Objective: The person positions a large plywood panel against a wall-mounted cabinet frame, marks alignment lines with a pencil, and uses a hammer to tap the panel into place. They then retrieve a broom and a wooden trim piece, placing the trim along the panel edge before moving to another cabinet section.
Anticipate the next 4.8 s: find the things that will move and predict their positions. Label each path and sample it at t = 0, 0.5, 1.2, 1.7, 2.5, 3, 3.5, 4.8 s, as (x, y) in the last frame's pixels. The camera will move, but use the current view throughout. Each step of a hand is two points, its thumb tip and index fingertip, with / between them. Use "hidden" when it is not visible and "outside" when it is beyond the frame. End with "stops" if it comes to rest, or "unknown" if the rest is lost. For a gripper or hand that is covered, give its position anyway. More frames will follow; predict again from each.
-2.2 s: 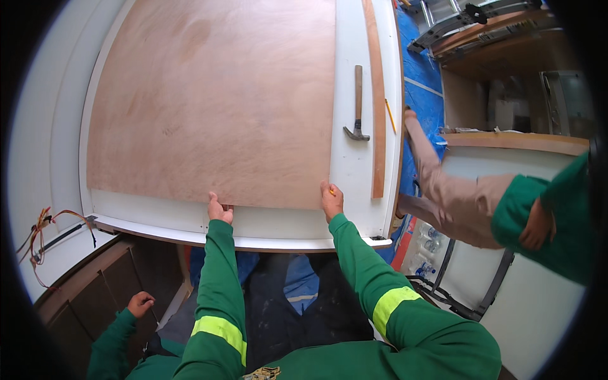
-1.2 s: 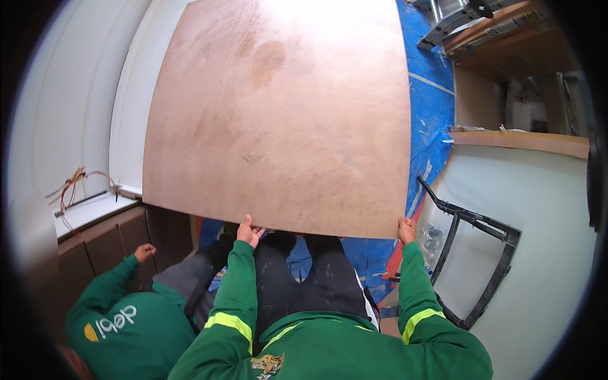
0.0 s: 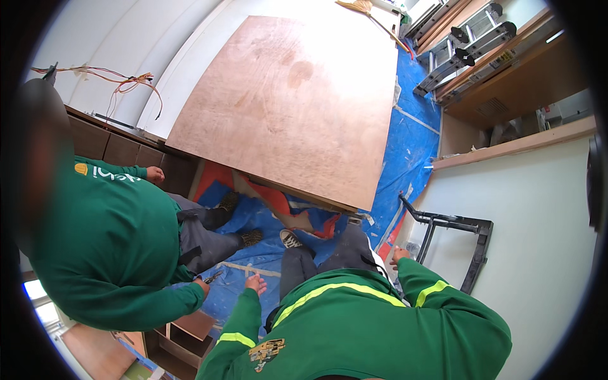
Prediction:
left hand: (258, 273)/(258, 274) (284, 262)/(283, 262) (332, 274)/(333, 272) (352, 317)/(352, 315) (315, 285)/(315, 284) (394, 204)/(384, 178) (301, 92)/(281, 66) (337, 202)/(330, 200)
right hand: (395, 245)/(395, 249) (428, 196)/(423, 202) (414, 203)/(414, 206) (373, 164)/(373, 168) (419, 196)/(418, 203) (413, 188)/(415, 180) (423, 136)/(420, 133) (428, 199)/(427, 205)

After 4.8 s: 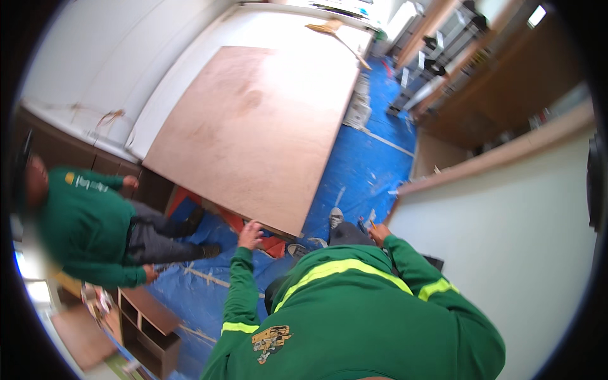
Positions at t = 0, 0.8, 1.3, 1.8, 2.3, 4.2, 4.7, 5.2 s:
long wooden trim strip: hidden hidden hidden hidden hidden hidden outside (339, 29)
yellow pencil: hidden hidden hidden hidden (437, 38) hidden outside outside
left hand: (256, 223)/(256, 220) (134, 345)/(138, 344) (274, 235)/(261, 245) (305, 178)/(304, 187) (330, 82)/(326, 88) (407, 2)/outside outside (316, 40)/(315, 45)
right hand: (368, 229)/(369, 236) (389, 132)/(390, 135) (373, 141)/(369, 149) (401, 75)/(395, 86) (431, 34)/(429, 37) unknown

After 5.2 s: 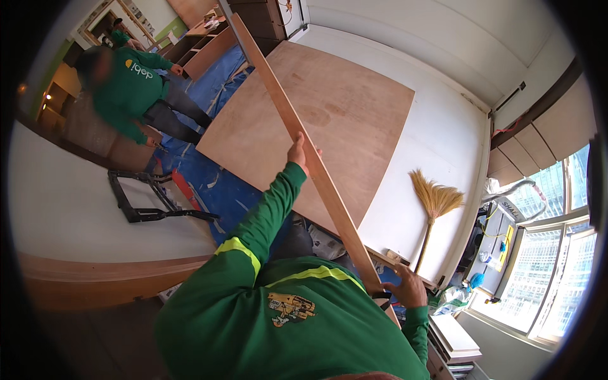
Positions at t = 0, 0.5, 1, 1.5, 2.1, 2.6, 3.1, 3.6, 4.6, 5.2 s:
long wooden trim strip: (309, 157) (292, 139) (321, 129) (338, 128) (337, 127) (333, 133) (338, 130) (352, 129) (327, 151) (332, 152)
yellow pencil: (436, 154) (432, 166) (428, 176) (433, 127) (428, 129) (424, 144) (433, 135) (425, 183) (418, 213) (399, 197)
left hand: (299, 132)/(308, 139) (271, 127)/(286, 127) (284, 115)/(296, 108) (273, 108)/(296, 93) (277, 103)/(298, 94) (273, 105)/(300, 100) (284, 95)/(298, 97) (312, 104)/(322, 110) (308, 137)/(307, 140) (307, 141)/(308, 146)
right hand: (384, 284)/(398, 266) (385, 249)/(393, 252) (420, 187)/(404, 173) (432, 145)/(399, 138) (430, 145)/(397, 149) (423, 159)/(392, 163) (429, 147)/(399, 153) (452, 188)/(437, 188) (419, 211)/(416, 211) (397, 190)/(394, 193)

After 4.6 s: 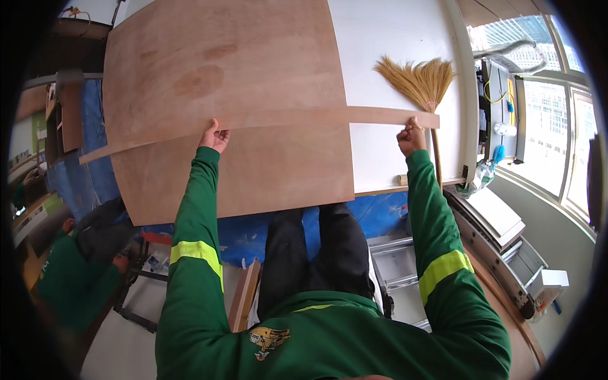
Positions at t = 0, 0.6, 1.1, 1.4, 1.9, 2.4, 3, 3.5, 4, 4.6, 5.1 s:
long wooden trim strip: (249, 119) (255, 107) (242, 116) (244, 116) (238, 117) (237, 114) (232, 116) (205, 123) (207, 121) (210, 120) (238, 114)
yellow pencil: (416, 123) (376, 106) (362, 105) (367, 111) (367, 111) (366, 108) (365, 104) (370, 105) stops
left hand: (212, 117)/(215, 119) (217, 117)/(222, 120) (157, 136)/(161, 149) (157, 130)/(160, 145) (157, 132)/(160, 142) (157, 131)/(160, 144) (158, 134)/(159, 144) (149, 132)/(146, 148) (150, 132)/(144, 149) (154, 131)/(140, 151) (177, 137)/(164, 143)
right hand: (416, 118)/(413, 122) (369, 98)/(367, 104) (351, 100)/(350, 105) (355, 103)/(354, 107) (357, 104)/(354, 106) (358, 100)/(354, 101) (357, 98)/(355, 102) (363, 97)/(359, 103) (366, 99)/(362, 105) (366, 101)/(362, 104) (359, 100)/(358, 103)

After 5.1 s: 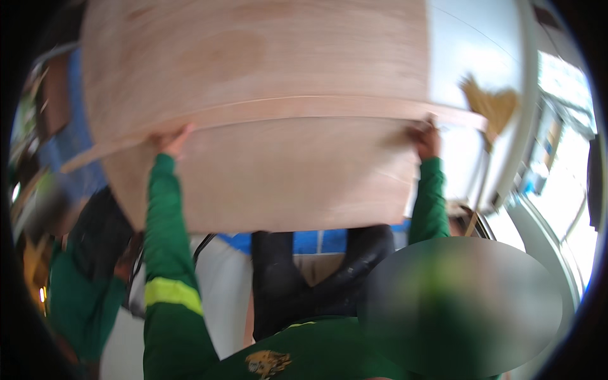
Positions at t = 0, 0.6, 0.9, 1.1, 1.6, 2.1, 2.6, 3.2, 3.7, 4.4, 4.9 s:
long wooden trim strip: (275, 108) (277, 107) (271, 109) (273, 107) (267, 106) (241, 108) (224, 112) (215, 114) (200, 116) (248, 111) (251, 107)
yellow pencil: (440, 131) (437, 130) (452, 143) (459, 101) (439, 91) hidden hidden (246, 92) (251, 88) (292, 99) (330, 87)
left hand: (185, 133)/(165, 137) (182, 127)/(150, 132) (186, 126)/(150, 135) (188, 125)/(150, 135) (193, 123)/(156, 134) (196, 123)/(156, 131) (201, 122)/(159, 132) (208, 120)/(167, 126) (171, 121)/(138, 135) (164, 122)/(153, 129) (160, 122)/(145, 131)
right hand: (424, 114)/(419, 115) (429, 116)/(422, 115) (461, 131)/(447, 130) (456, 97)/(450, 102) (437, 90)/(437, 93) (400, 82)/(403, 82) (244, 91)/(248, 86) (230, 109)/(239, 95) (234, 112)/(241, 99) (291, 104)/(296, 92) (531, 80)/(532, 86)

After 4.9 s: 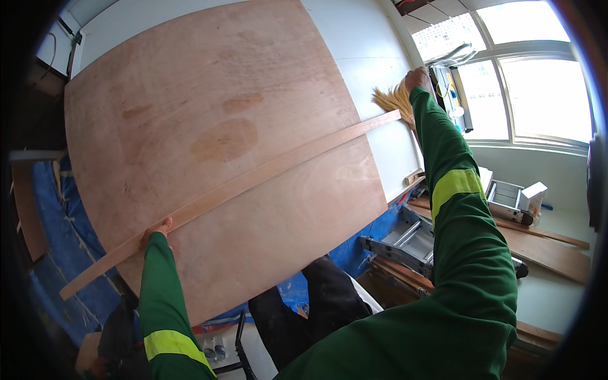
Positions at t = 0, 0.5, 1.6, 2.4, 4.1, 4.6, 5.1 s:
long wooden trim strip: (242, 182) (234, 186) (206, 198) (210, 196) (257, 155) (325, 199) (394, 234)
yellow pencil: (301, 142) (322, 126) hidden hidden hidden (425, 210) (427, 195)
left hand: (170, 216)/(152, 230) (170, 214)/(140, 238) (177, 208)/(144, 234) (186, 218)/(155, 236) (186, 218)/(174, 197) (295, 233)/(288, 208) (396, 264)/(386, 240)
right hand: (412, 72)/(414, 74) (323, 121)/(324, 122) (292, 143)/(296, 142) (101, 242)/(102, 238) (385, 210)/(385, 214) (421, 206)/(410, 211) (422, 193)/(421, 195)

